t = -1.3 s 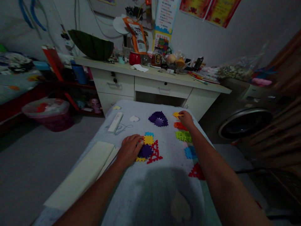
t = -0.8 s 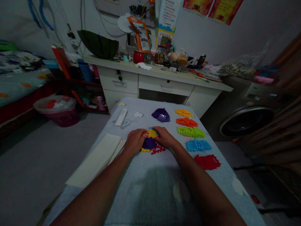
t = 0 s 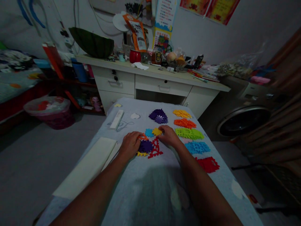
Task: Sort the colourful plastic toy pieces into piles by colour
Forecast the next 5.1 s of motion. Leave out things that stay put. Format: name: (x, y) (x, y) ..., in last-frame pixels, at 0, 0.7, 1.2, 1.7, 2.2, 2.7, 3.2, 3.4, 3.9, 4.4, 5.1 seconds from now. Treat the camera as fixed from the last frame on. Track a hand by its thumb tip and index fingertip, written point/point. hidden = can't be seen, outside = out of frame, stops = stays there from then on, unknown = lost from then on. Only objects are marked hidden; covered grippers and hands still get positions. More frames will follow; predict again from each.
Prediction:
yellow solid square piece: (157, 132) (182, 113) (182, 112) hidden hidden hidden hidden hidden hidden hidden hidden
purple plastic piece: (147, 146) (147, 146) (147, 146) (147, 146) (155, 139) (162, 122) (162, 121) (161, 120) hidden hidden hidden
blue square piece: (149, 133) (149, 133) (149, 133) (149, 133) (149, 133) (149, 133) (149, 133) (149, 133) (150, 132) (173, 135) (186, 146)
left hand: (139, 139)/(144, 135) (139, 138)/(143, 136) (140, 138)/(144, 136) (139, 137)/(143, 134) (139, 143)/(143, 136) (145, 149)/(146, 137) (140, 143)/(143, 135) (137, 141)/(142, 134) stops
right hand: (159, 136)/(158, 130) (184, 113)/(184, 112) (185, 113)/(184, 110) (154, 145)/(152, 138) (153, 145)/(153, 133) (161, 126)/(163, 122) (164, 125)/(164, 121) (161, 125)/(160, 123) (151, 136)/(149, 129) (175, 139)/(171, 130) (183, 148)/(179, 140)

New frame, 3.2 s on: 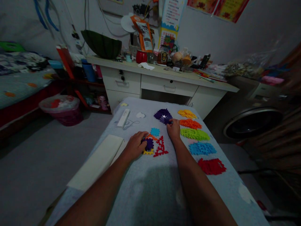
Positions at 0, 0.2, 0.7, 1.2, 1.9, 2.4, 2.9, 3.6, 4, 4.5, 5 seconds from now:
blue square piece: (155, 132) (155, 132) (156, 131) (179, 135) (192, 147) hidden hidden hidden hidden hidden hidden
purple plastic piece: (149, 144) (149, 144) (149, 144) (149, 144) (149, 144) (149, 144) (163, 135) (168, 135) (164, 123) (159, 118) hidden
left hand: (146, 142)/(149, 134) (143, 140)/(147, 133) (143, 139)/(147, 132) (144, 140)/(148, 134) (144, 140)/(148, 134) (141, 138)/(146, 131) (143, 139)/(146, 133) (144, 140)/(147, 134) (144, 140)/(147, 134) (142, 139)/(146, 133) (140, 138)/(145, 132)
right hand: (169, 125)/(169, 121) (166, 125)/(165, 123) (156, 135)/(154, 128) (181, 139)/(176, 130) (188, 148)/(184, 140) (149, 150)/(146, 140) (165, 135)/(164, 139) (166, 137)/(170, 131) (164, 127)/(165, 120) (159, 123)/(157, 119) (149, 159)/(146, 144)

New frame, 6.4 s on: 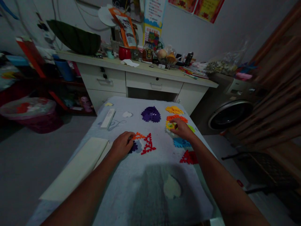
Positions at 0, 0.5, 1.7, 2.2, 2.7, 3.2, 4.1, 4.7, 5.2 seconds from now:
yellow square frame piece: (171, 126) (174, 110) hidden hidden hidden hidden hidden hidden hidden
red triangle piece: (148, 148) (148, 148) (148, 148) (148, 144) (149, 137) (192, 142) (193, 153) hidden hidden
red triangle piece: (149, 138) (149, 138) (149, 138) (149, 138) (149, 138) (149, 138) (149, 138) (150, 136) (162, 143)
left hand: (132, 140)/(136, 136) (132, 139)/(136, 137) (129, 138)/(135, 134) (135, 142)/(137, 134) (138, 150)/(140, 136) (138, 147)/(139, 135) (139, 148)/(139, 135) (136, 147)/(138, 135) (136, 147)/(138, 136)
right hand: (171, 129)/(169, 123) (175, 111)/(176, 109) (150, 134)/(147, 132) (146, 147)/(146, 137) (149, 140)/(147, 140) (192, 140)/(190, 138) (191, 149)/(188, 147) (152, 140)/(152, 134) (168, 145)/(164, 140)

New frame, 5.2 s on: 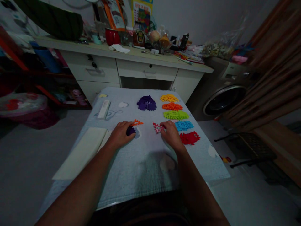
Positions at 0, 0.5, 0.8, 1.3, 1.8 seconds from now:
red triangle piece: (157, 128) (179, 138) hidden hidden hidden
right hand: (163, 130)/(159, 126) (184, 140)/(180, 138) (171, 136)/(169, 131) (141, 124)/(139, 120) (142, 123)/(141, 119)

